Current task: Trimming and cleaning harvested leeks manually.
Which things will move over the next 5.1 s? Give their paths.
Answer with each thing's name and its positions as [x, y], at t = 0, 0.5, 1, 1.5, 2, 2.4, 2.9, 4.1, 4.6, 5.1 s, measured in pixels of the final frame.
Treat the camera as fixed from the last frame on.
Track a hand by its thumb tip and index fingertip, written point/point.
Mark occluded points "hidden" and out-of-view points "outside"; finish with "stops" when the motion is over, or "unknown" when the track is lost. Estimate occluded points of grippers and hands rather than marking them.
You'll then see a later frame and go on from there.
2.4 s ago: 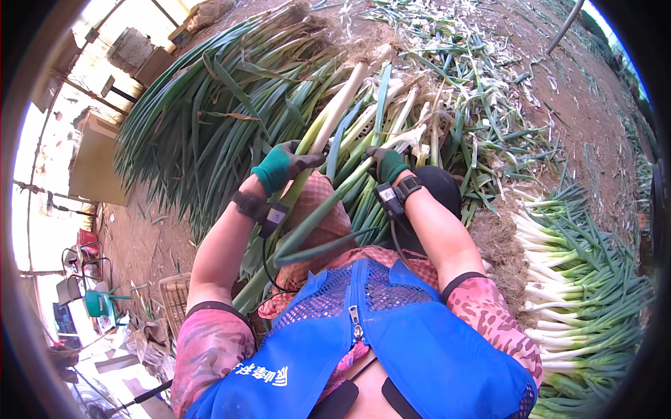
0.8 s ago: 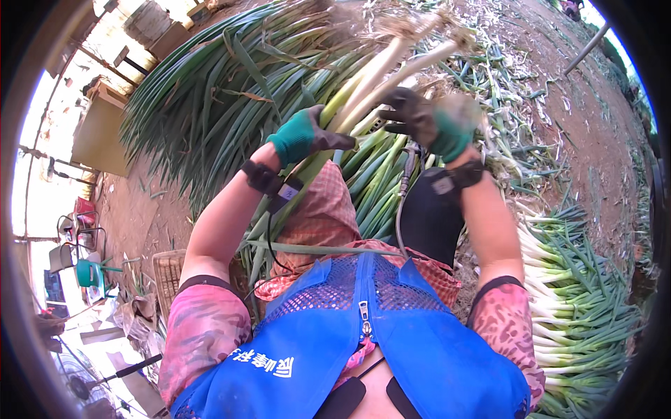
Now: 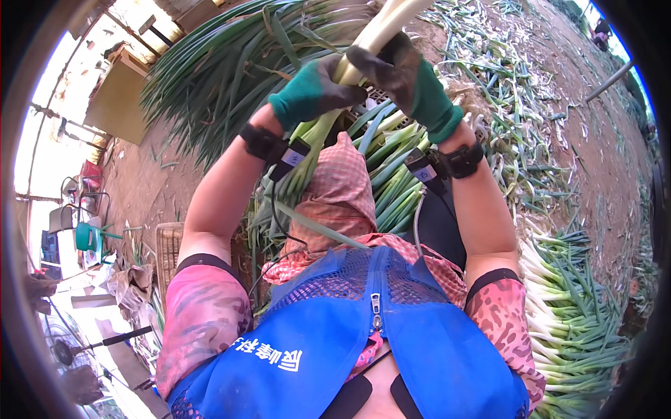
bunch of leeks: [338, 92] [247, 62] [203, 54] [248, 45] [149, 78] [383, 149] [477, 183] outside [563, 369] hidden
left hand: [369, 95]/[366, 75] [237, 2]/outside unknown
right hand: [358, 61]/[356, 42] [388, 62]/[381, 59] [383, 42]/[376, 21] [316, 44]/[309, 38] [523, 35]/[530, 23] [414, 148]/[414, 118] [481, 208]/[489, 189] outside [568, 342]/[573, 346] [419, 141]/[431, 141]

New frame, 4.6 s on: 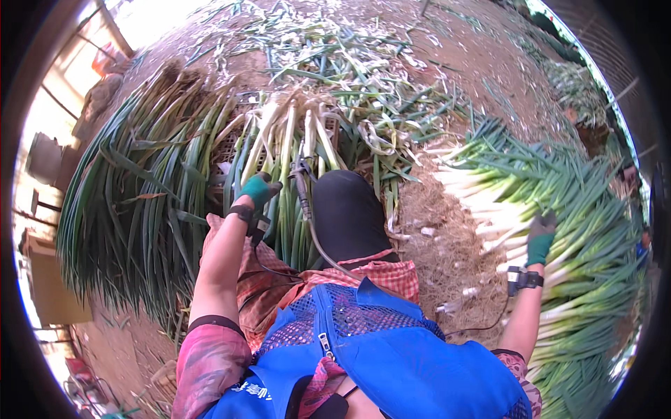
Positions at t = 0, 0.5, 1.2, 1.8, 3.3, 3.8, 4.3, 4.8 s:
bunch of leeks: hidden [252, 166] [267, 175] [225, 176] [204, 175] [192, 180] [160, 192] [198, 178]
left hand: [279, 187]/[267, 179] [245, 182]/[236, 177] [264, 195]/[259, 190] [223, 167]/[214, 158] [210, 163]/[210, 166] [191, 157]/[195, 165] [154, 167]/[156, 174] [202, 165]/[204, 165]
right hand: [539, 212]/[547, 209] [271, 176]/[284, 166] [266, 163]/[276, 169] [255, 151]/[259, 152] [333, 155]/[339, 149] [255, 166]/[256, 166] [242, 170]/[255, 159] [227, 134]/[228, 137]

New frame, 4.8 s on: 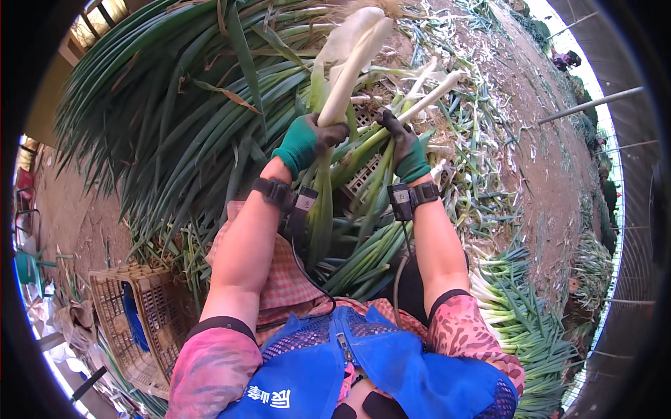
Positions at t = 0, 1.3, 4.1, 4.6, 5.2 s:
bunch of leeks: [325, 136] [340, 140] [358, 150] stops
left hand: [346, 132]/[339, 127] [368, 131]/[360, 126] [366, 153]/[358, 131] [367, 158]/[358, 135] [375, 157]/[365, 137]
right hand: [387, 121]/[379, 120] [368, 162]/[371, 151] [450, 59]/[454, 62] [412, 117]/[421, 107] [415, 113]/[422, 103]

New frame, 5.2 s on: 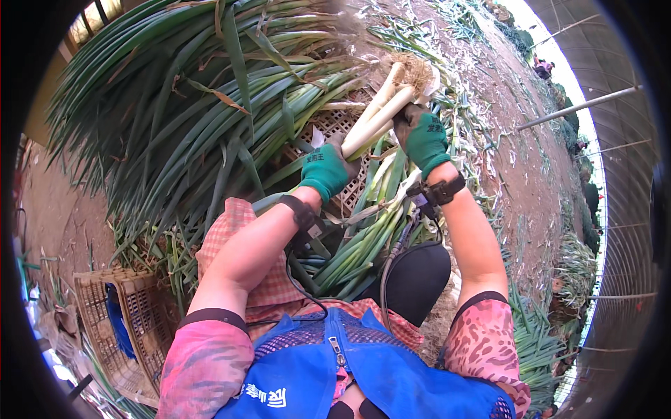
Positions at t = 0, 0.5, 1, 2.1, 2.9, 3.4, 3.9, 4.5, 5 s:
bunch of leeks: [344, 152] [344, 155] [339, 153] [332, 133] [427, 100] [413, 48] [471, 246] [558, 381] [478, 408]
left hand: [357, 160]/[348, 141] [359, 165]/[350, 146] [355, 162]/[346, 146] [356, 140]/[347, 126] [480, 35]/[468, 33] outside [443, 258]/[453, 241] [507, 206]/[519, 185] [434, 190]/[433, 175]
right hand: [396, 117]/[403, 109] [442, 87]/[443, 83] [436, 93]/[441, 84] [458, 103]/[453, 96] [425, 127]/[437, 109] [376, 284]/[372, 267] [461, 225]/[463, 216] [553, 384]/[568, 378] [475, 398]/[468, 408]

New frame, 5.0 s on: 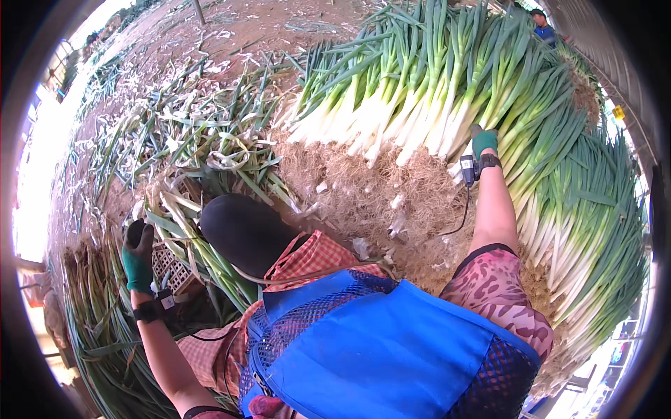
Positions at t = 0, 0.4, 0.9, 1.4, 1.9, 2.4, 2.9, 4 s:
bunch of leeks: hidden hidden [207, 252] [217, 251] [216, 260] [177, 285] [167, 294] [158, 270]
left hand: [146, 228]/[143, 220] [154, 245]/[154, 240] [176, 268]/[180, 268] [204, 270]/[208, 267] [210, 259]/[213, 262] [171, 281]/[178, 288] [167, 289]/[167, 295] [148, 268]/[163, 269]
right hand: [473, 123]/[488, 133] [474, 124]/[488, 137] [440, 71]/[466, 65] [200, 233]/[218, 223] [197, 249]/[211, 237] [175, 242]/[188, 234] [163, 255]/[170, 251] [126, 209]/[126, 213]

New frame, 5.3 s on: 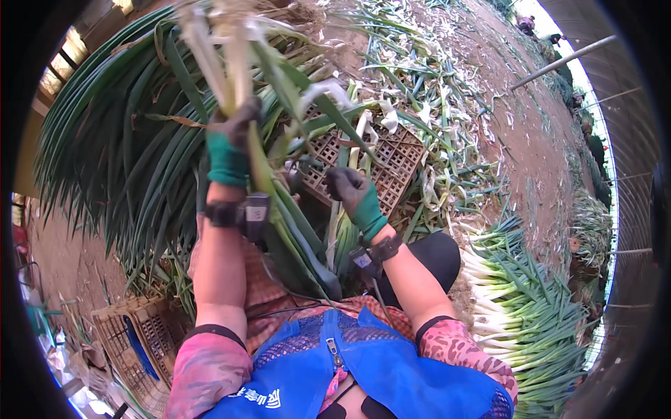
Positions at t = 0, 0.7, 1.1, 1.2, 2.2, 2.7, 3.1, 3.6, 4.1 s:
bunch of leeks: [252, 147] [258, 146] [249, 151] [265, 153] [327, 175] [350, 190] [342, 205] [271, 158] [312, 176]
handful of leek skins and leaves: hidden hidden hidden hidden [371, 109] [415, 95] [519, 110] [497, 218] [455, 103]
left hand: [250, 104]/[252, 101] [264, 114]/[259, 110] [248, 121]/[242, 115] [272, 124]/[265, 116] [342, 185]/[353, 164] [360, 207]/[369, 192] [362, 219]/[363, 195] [290, 135]/[274, 137] [338, 173]/[314, 164]
right hand: [331, 181]/[323, 177] [397, 183]/[402, 173] [452, 146]/[436, 143] [439, 140]/[424, 141] [357, 139]/[401, 84] [411, 98]/[414, 84] [547, 87]/[544, 88] [521, 230]/[526, 234] [493, 104]/[485, 95]

